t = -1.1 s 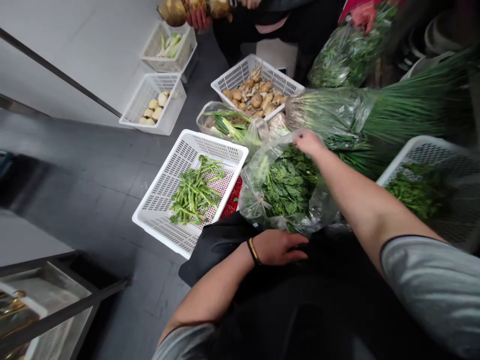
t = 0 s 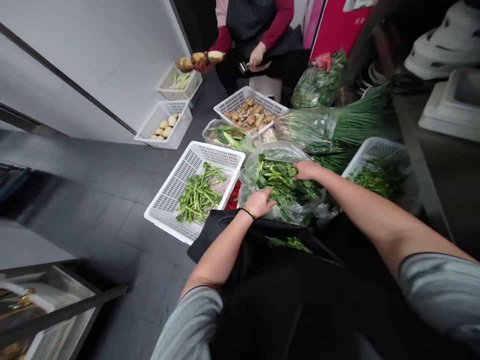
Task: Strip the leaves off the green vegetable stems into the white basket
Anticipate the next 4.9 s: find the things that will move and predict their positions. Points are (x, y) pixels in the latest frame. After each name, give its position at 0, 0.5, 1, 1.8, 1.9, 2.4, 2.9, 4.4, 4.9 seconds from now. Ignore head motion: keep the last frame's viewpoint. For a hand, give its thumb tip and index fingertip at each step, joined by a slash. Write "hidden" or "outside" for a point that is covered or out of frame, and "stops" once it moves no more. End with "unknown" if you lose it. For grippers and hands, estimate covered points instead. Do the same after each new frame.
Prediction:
bunch of leafy green stems: (279, 180) (297, 179) (269, 174) (247, 181) (243, 187) (254, 201) (252, 196) (269, 198) (254, 198)
short thin broccolini stem: hidden hidden hidden hidden hidden (298, 190) (289, 185) (304, 196) (292, 195)
left hand: (275, 203)/(272, 191) (282, 190)/(278, 176) (279, 181)/(274, 179) (263, 191)/(263, 190) (261, 202)/(262, 198) (277, 210)/(278, 210) (284, 204)/(280, 204) (300, 222)/(294, 217) (283, 211)/(282, 212)
right hand: (294, 181)/(293, 171) (286, 168)/(290, 173) (276, 168)/(274, 164) unknown

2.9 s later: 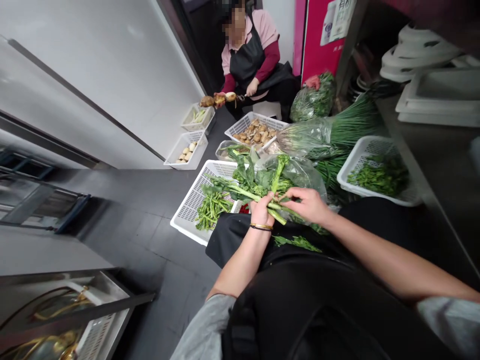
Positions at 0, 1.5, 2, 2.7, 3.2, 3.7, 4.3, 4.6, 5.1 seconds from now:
bunch of leafy green stems: (249, 188) (261, 187) (250, 189) (256, 192) (256, 194) (225, 187) (259, 189) (269, 191) (263, 188)
short thin broccolini stem: (277, 177) (290, 185) (279, 184) (281, 184) (281, 187) hidden hidden hidden hidden
left hand: (274, 192)/(273, 193) (286, 203)/(284, 202) (273, 197)/(274, 199) (275, 199)/(277, 201) (272, 200)/(276, 204) (248, 192)/(249, 194) (277, 201)/(278, 198) (285, 200)/(287, 201) (281, 199)/(281, 199)
right hand: (282, 205)/(284, 205) (289, 186)/(294, 193) (298, 216)/(304, 209) (290, 201)/(296, 203) (293, 203)/(283, 195) (290, 205)/(286, 206) (276, 187)/(287, 196) (291, 179)/(289, 184) (283, 186)/(287, 193)

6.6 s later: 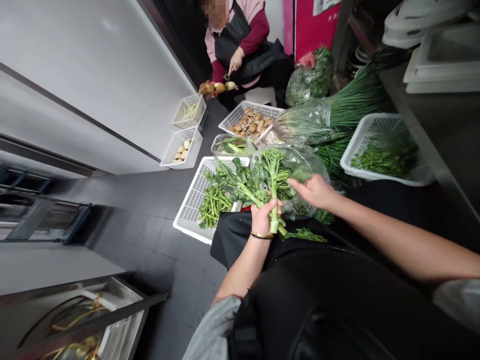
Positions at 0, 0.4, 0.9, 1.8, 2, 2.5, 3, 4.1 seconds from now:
bunch of leafy green stems: (258, 186) (252, 189) (260, 189) (257, 190) (265, 191) (244, 191) hidden (257, 199)
left hand: (277, 199)/(280, 203) (268, 197)/(270, 199) (278, 202)/(277, 197) (275, 205)/(274, 198) (269, 205)/(277, 203) (264, 198)/(266, 203) unknown
right hand: (283, 186)/(292, 196) (279, 201)/(287, 206) (274, 190)/(281, 194) (283, 210)/(287, 212) (287, 184)/(287, 185) (307, 184)/(307, 182) (312, 182)/(309, 172) (277, 184)/(285, 188)

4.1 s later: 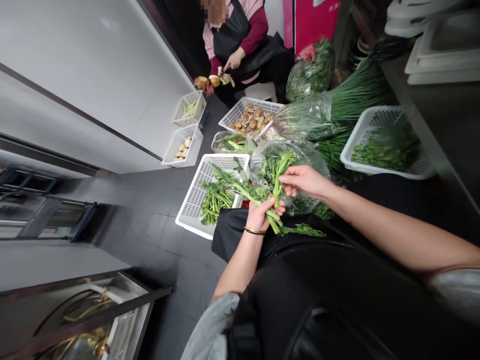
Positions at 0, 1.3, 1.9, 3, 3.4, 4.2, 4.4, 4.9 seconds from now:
bunch of leafy green stems: (257, 194) (255, 192) (253, 196) (253, 198) (260, 192) (261, 170) (264, 187) (263, 185)
left hand: (276, 198)/(277, 196) (265, 191)/(267, 195) (269, 193)/(268, 193) (269, 195)/(269, 194) (277, 198)/(273, 196) (276, 189)/(272, 187) (288, 201)/(291, 195) (277, 195)/(281, 193)
right hand: (276, 178)/(284, 183) (279, 193)/(282, 195) (280, 193)/(282, 200) (270, 200)/(277, 203) (275, 181)/(281, 187) (277, 187)/(279, 185) (279, 184)/(292, 188) (283, 184)/(289, 190)

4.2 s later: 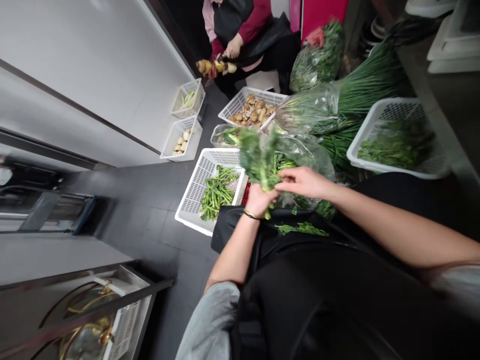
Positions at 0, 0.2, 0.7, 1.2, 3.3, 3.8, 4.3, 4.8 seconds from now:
bunch of leafy green stems: (263, 168) (266, 186) (265, 184) (265, 187) (267, 189) (268, 184) (269, 178) (194, 168)
left hand: (279, 188)/(274, 185) (292, 202)/(295, 195) (280, 195)/(284, 192) (285, 197)/(277, 186) (281, 195)/(283, 195) (284, 196)/(286, 194) (289, 195)/(284, 193) (213, 174)/(213, 175)
right hand: (280, 186)/(282, 184) (283, 184)/(295, 188) (286, 184)/(292, 190) (280, 182)/(295, 187) (287, 199)/(288, 203) (285, 176)/(288, 181) (286, 180)/(284, 180) (362, 145)/(376, 138)

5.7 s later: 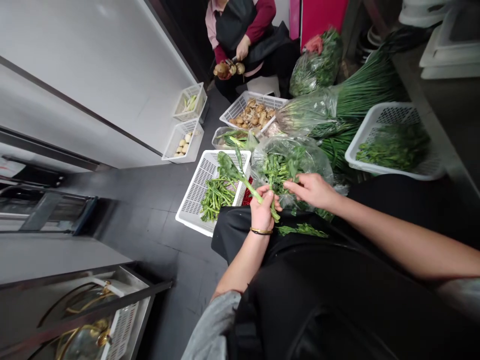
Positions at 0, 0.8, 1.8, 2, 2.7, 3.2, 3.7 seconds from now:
bunch of leafy green stems: (253, 187) (260, 179) (240, 185) (196, 159) (276, 182) (279, 181) (278, 188)
left hand: (274, 190)/(270, 188) (281, 193)/(274, 192) (247, 180)/(246, 185) (212, 168)/(211, 171) (280, 189)/(280, 192) (282, 191)/(285, 195) (275, 192)/(282, 201)
right hand: (284, 187)/(293, 196) (282, 198)/(287, 199) (300, 199)/(302, 202) (329, 207)/(335, 207) (282, 185)/(285, 192) (281, 182)/(288, 188) (286, 189)/(288, 199)

